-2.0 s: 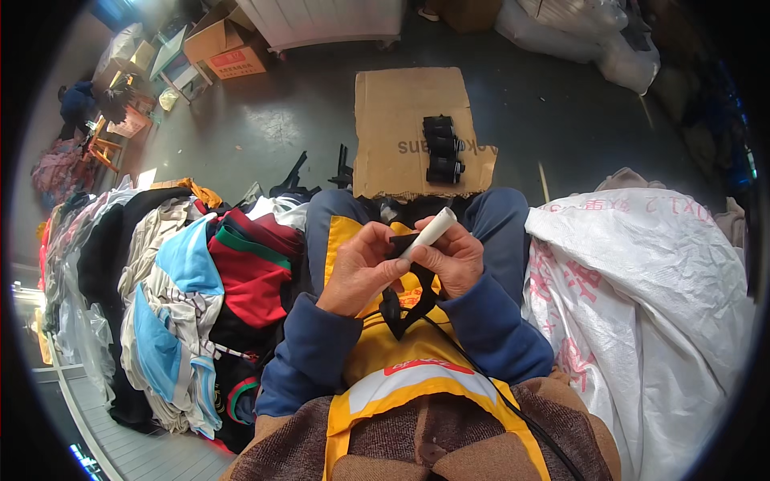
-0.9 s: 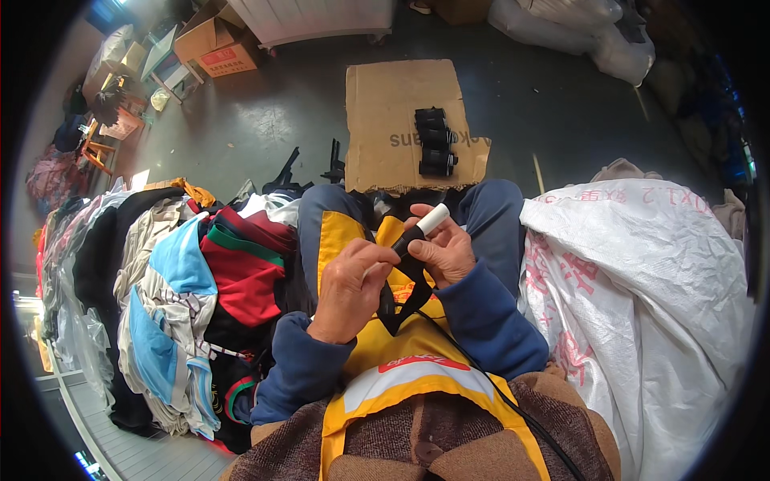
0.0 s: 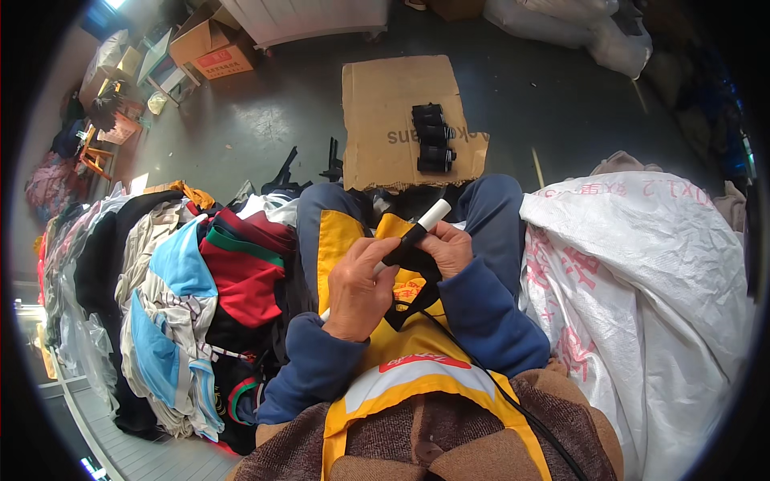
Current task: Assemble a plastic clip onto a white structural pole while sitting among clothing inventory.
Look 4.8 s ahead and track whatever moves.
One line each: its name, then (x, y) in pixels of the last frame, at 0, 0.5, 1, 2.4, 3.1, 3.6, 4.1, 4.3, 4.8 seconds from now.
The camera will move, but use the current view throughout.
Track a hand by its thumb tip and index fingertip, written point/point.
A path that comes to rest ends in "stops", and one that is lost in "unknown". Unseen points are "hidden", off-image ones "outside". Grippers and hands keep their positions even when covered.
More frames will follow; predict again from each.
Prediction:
white plastic tube: (387, 259) (387, 254) (391, 203) (390, 215) (383, 205) (384, 208) stops
black fabric strap: (411, 253) (415, 256) (424, 216) (424, 223) (428, 219) (425, 217) (427, 218) (422, 220) (421, 222)
left hand: (391, 266)/(394, 240) (393, 259)/(394, 238) (390, 257)/(385, 236) (406, 213)/(396, 209) (392, 204)/(387, 189) (392, 211)/(391, 198) (396, 214)/(395, 200) (392, 212)/(392, 199) (398, 214)/(400, 200)
right hand: (414, 233)/(412, 231) (417, 223)/(412, 223) (445, 184)/(445, 181) (448, 204)/(446, 203) (441, 219)/(434, 198) (440, 209)/(437, 197) (443, 209)/(438, 195) (438, 222)/(431, 204) (429, 213)/(419, 201)

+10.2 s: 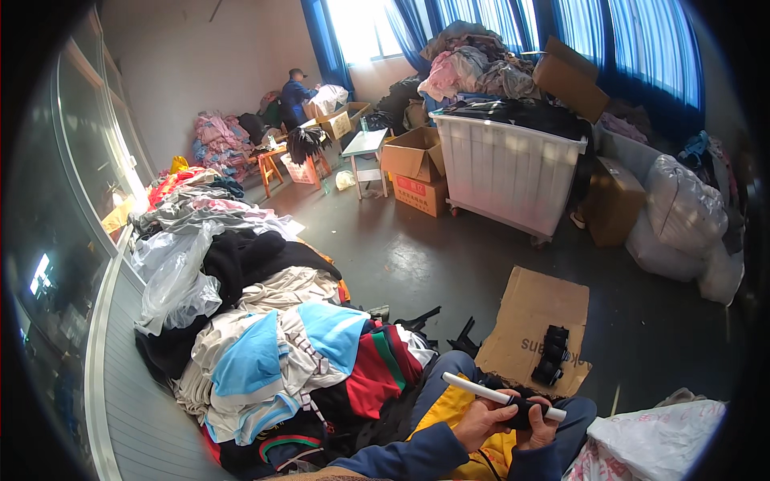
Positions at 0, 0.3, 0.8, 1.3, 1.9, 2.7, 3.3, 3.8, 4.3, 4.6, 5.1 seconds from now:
white plastic tube: (505, 400) (506, 409) (501, 399) (496, 401) (498, 403) (496, 404) (495, 403) (493, 399) (487, 396) (493, 399) (493, 401)
black fabric strap: (526, 411) (528, 419) (521, 410) (516, 411) (517, 413) (516, 413) (513, 413) (510, 408) (504, 407) (509, 410) (510, 412)
left hand: (514, 403)/(516, 394) (518, 412)/(518, 404) (508, 410)/(513, 408) (508, 409)/(508, 395) (507, 410)/(508, 395) (502, 413)/(506, 405) (508, 412)/(507, 398) (502, 405)/(502, 394) (497, 400)/(496, 390) (501, 402)/(502, 393) (505, 405)/(505, 396)

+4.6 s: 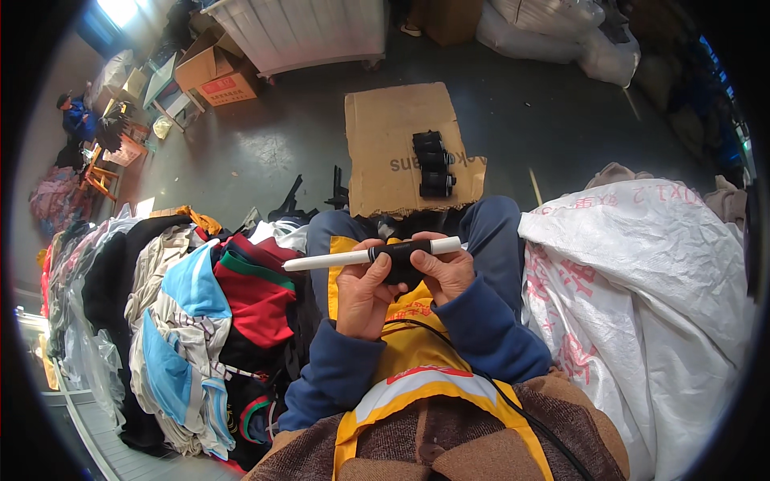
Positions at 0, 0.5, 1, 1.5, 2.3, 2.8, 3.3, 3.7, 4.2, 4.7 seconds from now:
left hand: (382, 255)/(379, 241) (388, 256)/(384, 243) (391, 259)/(387, 244) (381, 259)/(378, 246) (390, 263)/(388, 251) (387, 264)/(382, 241) (395, 267)/(384, 248) (392, 267)/(389, 258) (391, 263)/(383, 246) (385, 263)/(375, 244)

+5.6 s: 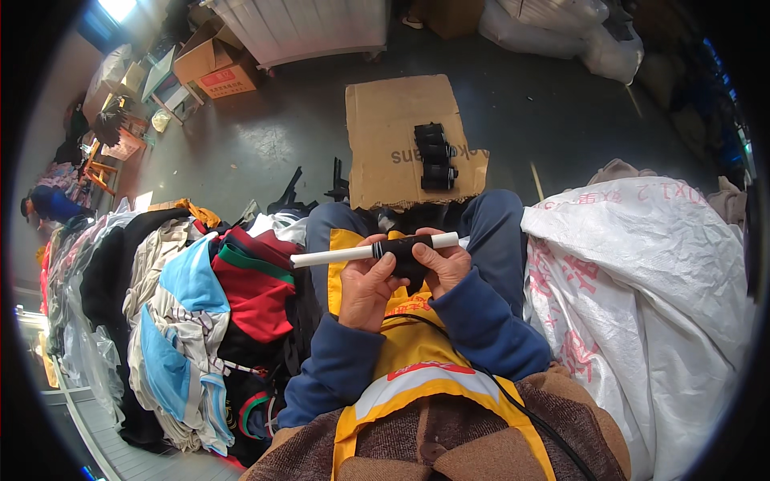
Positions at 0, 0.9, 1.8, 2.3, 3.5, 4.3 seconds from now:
white plastic tube: (375, 250) (371, 260) (380, 255) (396, 246) (377, 258) (373, 260)
black fabric strap: (404, 255) (394, 261) (406, 258) (419, 249) (401, 256) (397, 257)
left hand: (392, 256)/(384, 237) (387, 263)/(378, 244) (399, 257)/(396, 248) (410, 251)/(409, 239) (393, 267)/(393, 259) (389, 269)/(385, 247)
right hand: (417, 246)/(418, 231) (405, 248)/(402, 242) (417, 250)/(428, 234) (427, 242)/(431, 227) (414, 250)/(413, 236) (406, 252)/(406, 242)

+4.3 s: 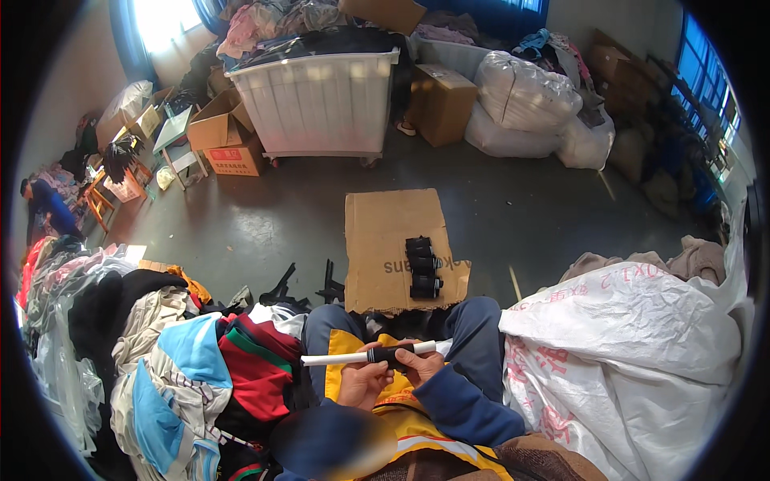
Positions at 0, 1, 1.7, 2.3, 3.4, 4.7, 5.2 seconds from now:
white plastic tube: (369, 356) (367, 351) (408, 339) (397, 358) (417, 374) (388, 349) (391, 336)
black fabric strap: (391, 355) (393, 345) (424, 325) (406, 347) (436, 339) (481, 315) (407, 345)
left hand: (384, 365)/(380, 346) (381, 349)/(375, 342) (330, 338)/(331, 332) (397, 355)/(399, 354) (414, 380)/(417, 381) (407, 379)/(405, 377) (404, 358)/(394, 345)
right hand: (399, 351)/(399, 342) (392, 352)/(376, 351) (428, 321)/(420, 313) (423, 334)/(402, 332) (446, 324)/(435, 324) (499, 301)/(489, 296) (426, 333)/(409, 329)

